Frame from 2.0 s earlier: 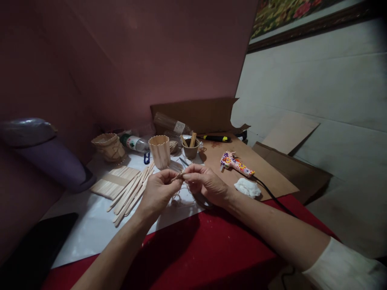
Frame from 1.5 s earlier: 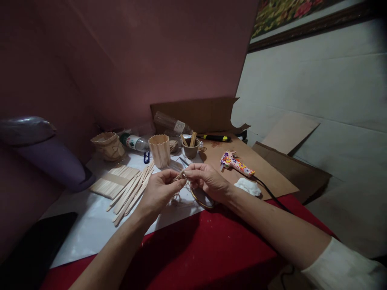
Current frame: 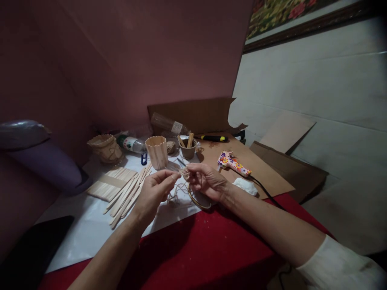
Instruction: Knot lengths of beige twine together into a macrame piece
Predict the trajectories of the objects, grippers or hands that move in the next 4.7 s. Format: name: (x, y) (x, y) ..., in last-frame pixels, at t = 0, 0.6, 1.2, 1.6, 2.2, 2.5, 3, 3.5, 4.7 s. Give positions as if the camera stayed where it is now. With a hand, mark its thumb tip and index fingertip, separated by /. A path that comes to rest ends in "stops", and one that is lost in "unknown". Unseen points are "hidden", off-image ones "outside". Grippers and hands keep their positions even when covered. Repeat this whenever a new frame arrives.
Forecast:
left hand: (180, 174)/(180, 178) (175, 173)/(174, 178) (169, 172)/(169, 172) (177, 175)/(180, 175) (184, 178)/(180, 182) (182, 177)/(179, 181) (177, 180)/(179, 170) (177, 178)/(180, 173) (186, 180)/(179, 170)
right hand: (187, 168)/(189, 172) (184, 178)/(187, 180) (182, 176)/(184, 179) (180, 178)/(185, 181) (182, 178)/(181, 180) (182, 174)/(179, 178) (182, 180)/(177, 181) (185, 180)/(177, 181) (185, 176)/(183, 177)

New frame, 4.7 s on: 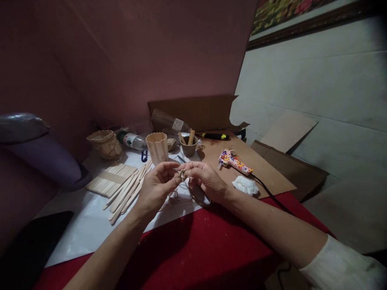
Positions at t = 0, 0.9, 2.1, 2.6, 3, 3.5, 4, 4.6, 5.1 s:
beige twine: (181, 180) (184, 179) (181, 182) (179, 181) (180, 180) (179, 186) (172, 185) (179, 184) (175, 185)
left hand: (187, 178)/(179, 167) (186, 181)/(182, 172) (182, 174)/(179, 173) (179, 171)/(174, 177) (179, 170)/(180, 178) (183, 175)/(180, 181) (169, 172)/(170, 174) (185, 175)/(182, 181) (177, 170)/(175, 176)
right hand: (185, 173)/(184, 174) (187, 167)/(188, 171) (181, 175)/(185, 176) (184, 173)/(186, 175) (183, 172)/(185, 170) (186, 167)/(188, 163) (192, 164)/(192, 157) (184, 168)/(180, 167) (177, 181)/(180, 173)

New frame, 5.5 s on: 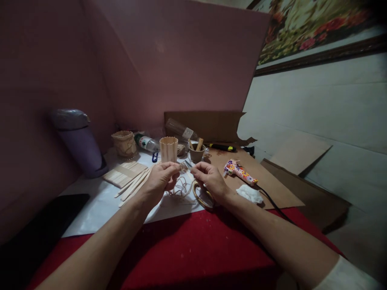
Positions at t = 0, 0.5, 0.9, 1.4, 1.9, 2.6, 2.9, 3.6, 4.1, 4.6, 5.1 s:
left hand: (183, 167)/(178, 173) (184, 168)/(181, 173) (187, 174)/(191, 173) (172, 162)/(173, 163) (163, 155)/(163, 158) (158, 153)/(157, 152) (175, 161)/(176, 159) (188, 171)/(188, 170) (174, 161)/(170, 160) (156, 157)/(153, 155) (162, 162)/(161, 163)
right hand: (190, 168)/(194, 174) (186, 173)/(187, 176) (187, 174)/(186, 180) (189, 174)/(188, 180) (191, 171)/(191, 179) (189, 178)/(190, 182) (190, 169)/(186, 174) (184, 175)/(188, 176) (197, 161)/(197, 171) (209, 150)/(210, 161) (201, 158)/(200, 167)

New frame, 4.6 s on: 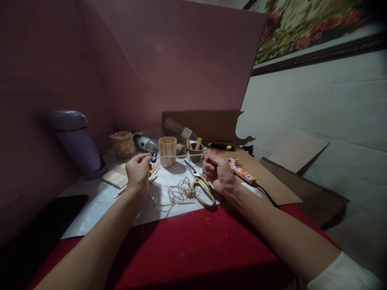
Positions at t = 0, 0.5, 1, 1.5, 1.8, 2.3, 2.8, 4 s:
beige twine: (180, 187) (181, 186) (186, 184) (182, 185) (181, 186) (187, 182) (182, 184) (182, 185)
left hand: (155, 157)/(152, 155) (161, 162)/(160, 163) (191, 174)/(190, 177) (177, 167)/(179, 170) (175, 166)/(177, 169) (184, 172)/(192, 170) (181, 170)/(184, 172) (179, 168)/(179, 172)
right hand: (207, 149)/(208, 160) (199, 157)/(199, 166) (188, 166)/(194, 176) (192, 166)/(192, 172) (192, 165)/(194, 174) (187, 171)/(191, 177) (186, 174)/(189, 179) (193, 168)/(194, 173)

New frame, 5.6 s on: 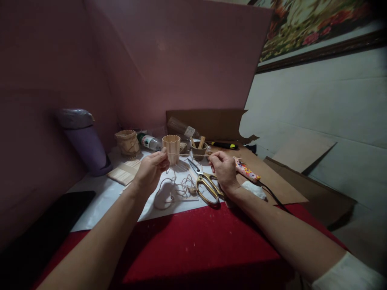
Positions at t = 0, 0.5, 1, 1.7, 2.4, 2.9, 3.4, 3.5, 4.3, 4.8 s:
beige twine: (183, 184) (182, 185) (181, 186) (187, 185) (184, 185) (183, 187) (184, 187) (186, 187) (187, 183) (193, 183)
left hand: (169, 149)/(165, 161) (158, 145)/(161, 147) (168, 149)/(167, 151) (186, 163)/(184, 171) (155, 143)/(158, 150) (151, 143)/(153, 142) (179, 171)/(174, 174) (181, 195)/(173, 192) (188, 173)/(185, 166) (191, 171)/(186, 175)

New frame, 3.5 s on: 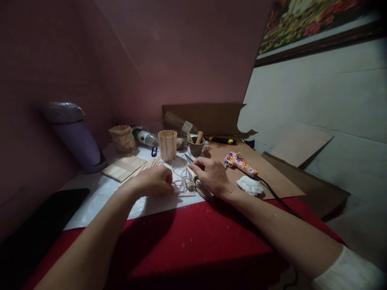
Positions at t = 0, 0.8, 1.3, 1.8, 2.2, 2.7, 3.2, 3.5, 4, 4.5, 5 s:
beige twine: (183, 183) (183, 179) (189, 179) (188, 178) (187, 179) (187, 178) (180, 172) (184, 173) (178, 171) (175, 172) (181, 170)
left hand: (177, 191)/(169, 188) (184, 168)/(181, 161) (187, 166)/(182, 171) (189, 167)/(185, 170) (187, 170)/(184, 172) (187, 166)/(182, 172) (174, 164)/(173, 167) (165, 161)/(163, 163) (152, 159)/(150, 155) (157, 150)/(156, 149) (183, 158)/(181, 160)
right hand: (190, 165)/(193, 170) (187, 169)/(180, 163) (190, 165)/(188, 166) (190, 167)/(188, 166) (188, 171)/(187, 172) (189, 169)/(184, 167) (183, 177)/(191, 186) (231, 129)/(223, 146) (256, 122)/(246, 139) (222, 134)/(224, 140) (183, 168)/(181, 169)

